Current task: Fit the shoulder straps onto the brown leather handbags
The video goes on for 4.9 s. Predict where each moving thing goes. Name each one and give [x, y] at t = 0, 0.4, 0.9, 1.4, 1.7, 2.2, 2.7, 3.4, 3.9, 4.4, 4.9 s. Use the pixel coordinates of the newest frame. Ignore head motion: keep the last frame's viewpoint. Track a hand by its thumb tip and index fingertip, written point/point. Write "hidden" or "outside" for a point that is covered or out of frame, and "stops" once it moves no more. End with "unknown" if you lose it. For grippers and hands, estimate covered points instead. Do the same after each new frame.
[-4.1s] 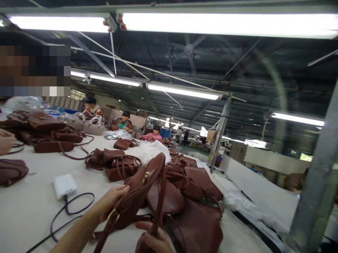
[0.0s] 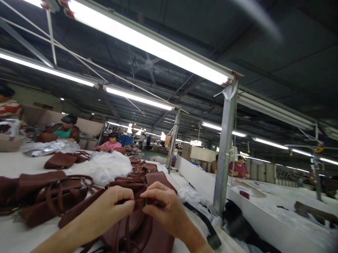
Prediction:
brown shoulder strap with gold buckle: [139, 203] [145, 208] [145, 206] [141, 205] [150, 194] [150, 184] [151, 193] [150, 190] [146, 197] [132, 195] [93, 194]
left hand: [133, 205]/[126, 214] [140, 208]/[131, 218] [147, 207]/[143, 206] [145, 213]/[147, 207] [152, 203]/[147, 206] [145, 190]/[144, 192] [137, 203]/[136, 206] [137, 207]/[133, 212] [132, 215]/[129, 218] [126, 204]/[119, 215] [98, 190]/[91, 203]
right hand: [141, 212]/[139, 198] [142, 221]/[145, 203] [142, 213]/[144, 207] [142, 205]/[145, 199] [148, 197]/[155, 193] [163, 181]/[166, 182] [180, 184]/[173, 202] [186, 158]/[188, 164] [185, 171]/[183, 178] [155, 194]/[159, 207] [165, 226]/[159, 229]

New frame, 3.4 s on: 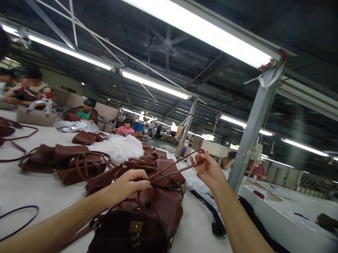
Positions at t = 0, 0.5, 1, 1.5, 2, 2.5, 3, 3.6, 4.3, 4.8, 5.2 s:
brown shoulder strap with gold buckle: [164, 173] [160, 179] [146, 174] [112, 169] [131, 177] [131, 183] [130, 187] [123, 195] [128, 202] [128, 202] [125, 204]
left hand: [151, 186]/[147, 189] [147, 192]/[143, 194] [141, 182]/[134, 189] [116, 165]/[110, 176] [134, 172]/[131, 175] [127, 177]/[125, 181] [135, 188]/[138, 187] [109, 201]/[102, 210] [118, 207]/[115, 210] [120, 208]/[121, 209] [107, 215]/[103, 222]
right hand: [203, 148]/[205, 154] [203, 160]/[200, 167] [169, 178]/[172, 190] [174, 206]/[167, 208] [165, 190]/[159, 186] [158, 197]/[155, 202] [123, 187]/[120, 185] [127, 205]/[130, 195] [121, 212]/[133, 194] [124, 214]/[131, 195] [131, 209]/[142, 196]

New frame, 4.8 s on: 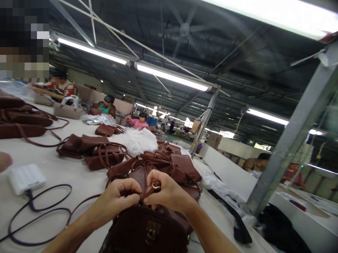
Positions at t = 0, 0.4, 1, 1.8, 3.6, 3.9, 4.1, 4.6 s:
brown shoulder strap with gold buckle: [147, 193] [144, 195] [150, 191] [155, 186] [170, 192] [179, 186] [180, 182] [169, 180]
left hand: [140, 198]/[140, 199] [128, 203]/[124, 208] [135, 189]/[127, 199] [153, 176]/[149, 185] [137, 215]/[143, 210] [157, 181]/[149, 189] [158, 169]/[154, 175] [168, 156]/[162, 164]
right hand: [144, 205]/[150, 187] [152, 201]/[161, 189] [157, 207]/[168, 192] [154, 220]/[158, 210] [192, 204]/[194, 197] [196, 205]/[198, 199] [198, 211]/[199, 204] [171, 211]/[174, 203]

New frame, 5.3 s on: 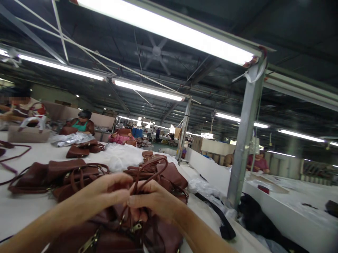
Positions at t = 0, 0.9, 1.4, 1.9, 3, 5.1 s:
brown shoulder strap with gold buckle: [143, 179] [142, 187] [135, 191] [135, 191] [146, 172] [159, 205]
left hand: [136, 192]/[141, 194] [130, 177]/[130, 187] [112, 162]/[109, 170] [114, 160]/[107, 171] [138, 131]/[133, 153] unknown
right hand: [123, 203]/[125, 208] [121, 228]/[135, 213] [152, 237]/[157, 227] [165, 232]/[167, 225] outside/[115, 236] [186, 194]/[191, 207]

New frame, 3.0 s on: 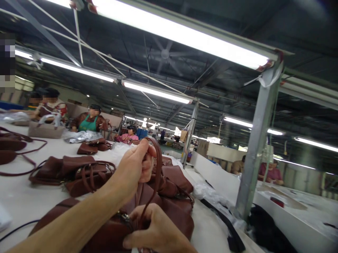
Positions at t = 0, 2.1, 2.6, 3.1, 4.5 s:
brown shoulder strap with gold buckle: [157, 172] [167, 206] [187, 207] [201, 207] [177, 214]
right hand: [120, 252]/[126, 232] [194, 197]/[199, 211] [203, 196]/[210, 207] [209, 218]/[197, 205] [176, 223]/[177, 214]

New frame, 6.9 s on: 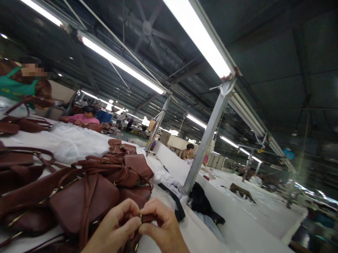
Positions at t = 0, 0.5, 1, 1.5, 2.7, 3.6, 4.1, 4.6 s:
brown shoulder strap with gold buckle: [140, 219] [140, 225] [136, 229] [141, 220] [138, 219] [121, 198] [113, 195] [111, 200]
left hand: [142, 220]/[136, 224] [138, 230]/[128, 236] [131, 226]/[123, 234] [143, 221]/[130, 236] [139, 219]/[133, 228] [124, 197]/[119, 199] [121, 193]/[116, 196] [124, 199]/[122, 201]
right hand: [138, 231]/[142, 218] [135, 240]/[138, 225] [134, 243]/[140, 225] [137, 240]/[140, 221] [138, 229]/[141, 217] [127, 221]/[123, 229] [130, 218]/[120, 222] outside/[144, 231]

